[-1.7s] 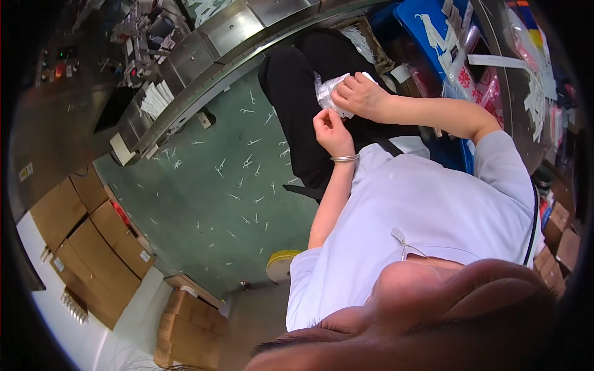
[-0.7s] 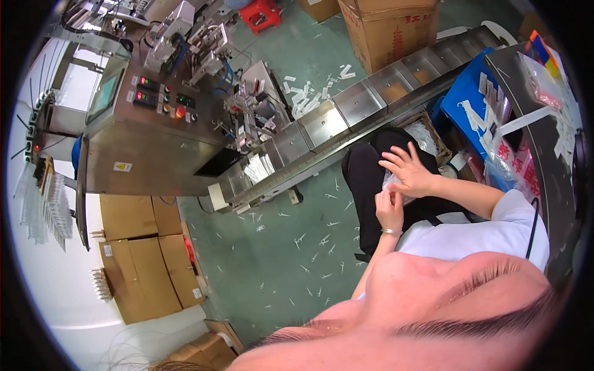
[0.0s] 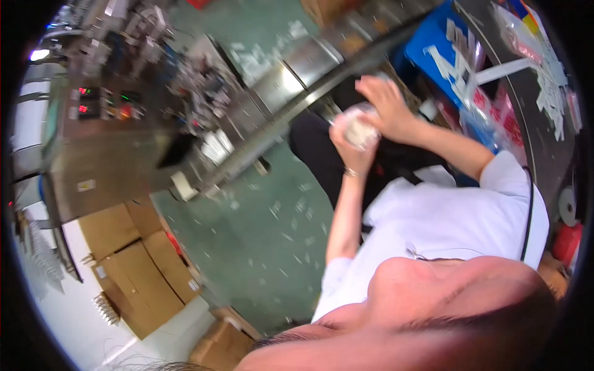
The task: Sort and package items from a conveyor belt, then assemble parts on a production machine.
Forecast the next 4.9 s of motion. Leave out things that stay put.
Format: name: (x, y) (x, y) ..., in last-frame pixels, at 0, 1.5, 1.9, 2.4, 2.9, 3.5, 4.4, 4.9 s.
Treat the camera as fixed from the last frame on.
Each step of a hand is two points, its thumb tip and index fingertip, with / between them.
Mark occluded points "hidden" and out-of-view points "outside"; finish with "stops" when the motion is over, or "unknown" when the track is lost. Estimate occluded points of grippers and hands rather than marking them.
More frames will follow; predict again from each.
clear plastic bag of white packets: (358, 129) (355, 130) (351, 133) (347, 130) (341, 123) (341, 121) (347, 121) (348, 122)
left hand: (376, 130)/(349, 115) (369, 126)/(335, 128) (337, 135)/(335, 132) (338, 133)/(336, 129) (342, 128)/(340, 123) (338, 124)/(337, 121) (326, 108)/(326, 108) (335, 112)/(335, 111)
right hand: (364, 120)/(360, 94) (371, 120)/(377, 123) (368, 137)/(367, 131) (363, 142)/(360, 140) (347, 138)/(349, 137) (352, 143)/(349, 140) (367, 139)/(369, 137) (363, 147)/(365, 140)

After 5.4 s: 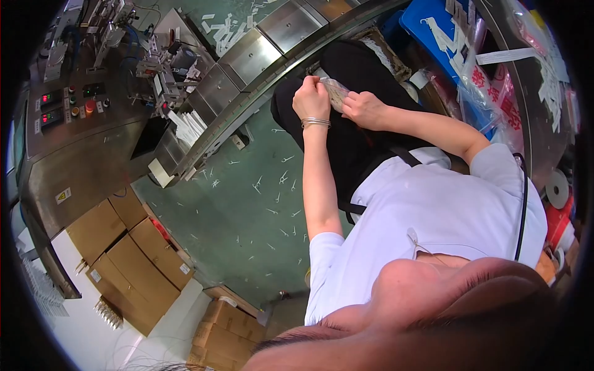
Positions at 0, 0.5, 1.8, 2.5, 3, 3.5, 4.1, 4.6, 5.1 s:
clear plastic bag of white packets: (335, 94) (335, 90) (356, 86) (350, 92) (347, 97) (358, 104) (348, 93) (344, 94) (339, 91)
left hand: (319, 81)/(318, 79) (317, 77)/(316, 75) (283, 130)/(278, 129) (267, 135)/(272, 140) (230, 108)/(232, 114) (334, 72)/(322, 71) (327, 64)/(327, 63) (354, 115)/(365, 112) (363, 111)/(373, 104)
right hand: (348, 116)/(350, 110) (355, 108)/(356, 107) (368, 108)/(361, 106) (366, 106)/(362, 105) (373, 109)/(372, 105) (385, 110)/(382, 101) (376, 111)/(379, 111) (368, 112)/(373, 112) (362, 111)/(364, 109)

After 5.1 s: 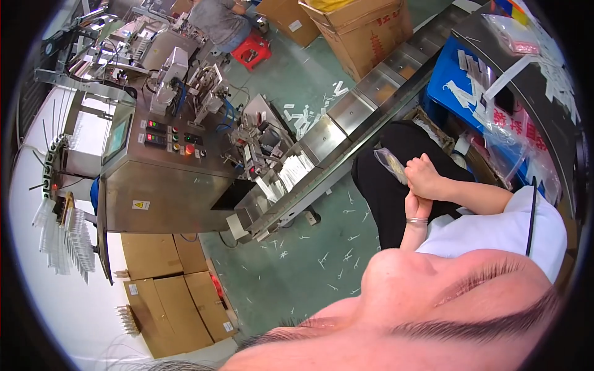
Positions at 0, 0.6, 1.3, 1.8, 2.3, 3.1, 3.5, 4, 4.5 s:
clear plastic bag of white packets: (392, 165) (389, 165) (378, 155) (388, 161) (391, 163) (397, 153) (396, 149) (443, 141) (552, 258)
left hand: (413, 181)/(421, 174) (413, 183)/(419, 174) (393, 164)/(397, 162) (399, 169)/(405, 168) (404, 173)/(410, 172) (383, 153)/(372, 154) (389, 150)/(374, 146) (437, 137)/(423, 126) (520, 203)/(522, 195)
right hand: (411, 179)/(412, 177) (407, 175)/(409, 175) (387, 153)/(387, 151) (381, 147)/(382, 146) (377, 142)/(378, 141) (410, 144)/(410, 120) (407, 157)/(402, 127) (447, 152)/(458, 119) (546, 252)/(548, 269)

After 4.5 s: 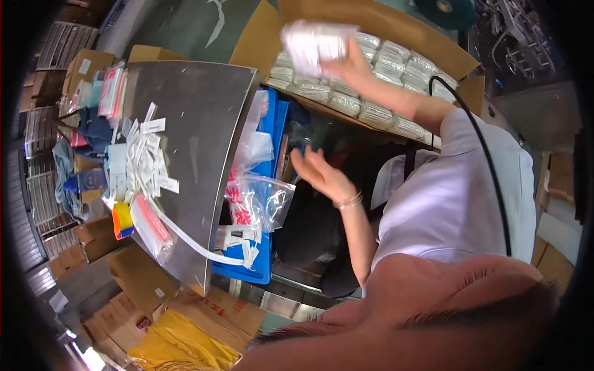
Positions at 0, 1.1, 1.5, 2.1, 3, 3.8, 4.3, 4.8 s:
left hand: (307, 164)/(295, 156) (297, 327)/(294, 322) (405, 311)/(405, 304) (506, 210)/(494, 207) unknown
right hand: (321, 68)/(329, 40) (243, 132)/(248, 124) (224, 237)/(229, 224) outside unknown

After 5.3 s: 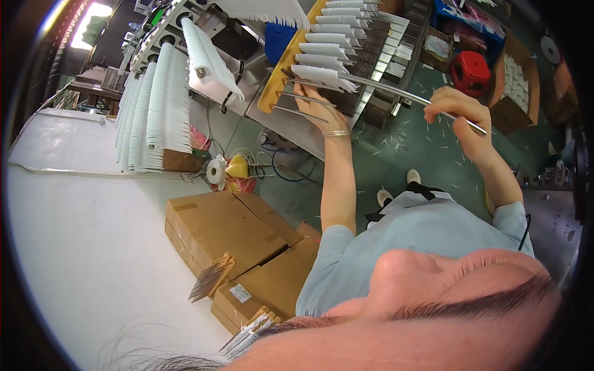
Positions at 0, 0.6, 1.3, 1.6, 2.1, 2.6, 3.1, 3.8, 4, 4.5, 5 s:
long metal rod: (410, 96) (428, 86) (438, 76) (419, 66) (460, 89) (436, 164) (463, 141) (500, 56) (484, 28) outside outside
row of white floss picks: (322, 77) (432, 92) (429, 74) (403, 66) (455, 86) (443, 154) (468, 131) (502, 52) (489, 24) outside outside
left hand: (305, 80)/(302, 70) (301, 74)/(293, 66) (366, 70)/(362, 61) (339, 65)/(331, 57) (376, 55)/(383, 53) (447, 92)/(450, 101) (458, 65)/(475, 82) (502, 100)/(500, 96) (476, 52)/(474, 51) outside outside
right hand: (450, 108)/(433, 115) (495, 108)/(472, 118) (500, 98)/(489, 110) (472, 78)/(466, 94) (525, 136)/(504, 133) (470, 127)/(468, 126) (466, 76)/(460, 80) (493, 24)/(490, 26) outside outside unknown

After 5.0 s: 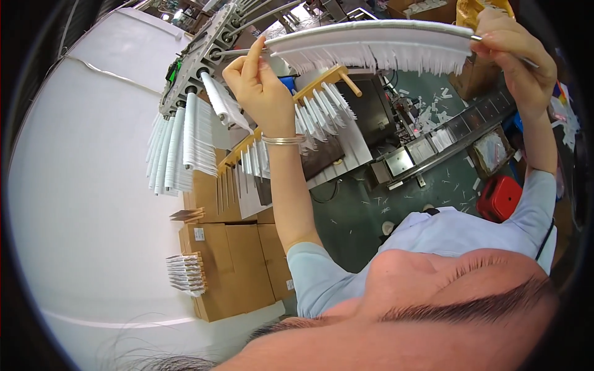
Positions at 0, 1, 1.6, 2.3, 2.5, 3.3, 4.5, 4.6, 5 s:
long metal rod: (394, 26) (264, 48) (377, 62) (409, 97) (348, 205) (268, 227) (268, 231) (269, 230) (291, 229)
row of white floss picks: (371, 48) (259, 55) (245, 61) (245, 61) hidden hidden hidden hidden hidden
row of white floss picks: hidden hidden hidden (246, 163) (246, 163) (246, 163) (288, 239) (292, 230) (322, 213)
left hand: (265, 59)/(261, 40) (293, 98)/(284, 87) (292, 53)/(284, 62) (419, 129)/(403, 111) (384, 147)/(369, 121) (262, 178)/(264, 167) (257, 144)/(267, 140) (260, 143)/(270, 139) (277, 184)/(286, 177)
right hand: (509, 51)/(492, 29) (300, 58)/(287, 48) (495, 153)/(455, 87) (497, 76)/(471, 58) (394, 120)/(379, 101) (284, 288)/(287, 280) (280, 284)/(282, 280) (279, 275)/(283, 270) (292, 285)/(294, 279)

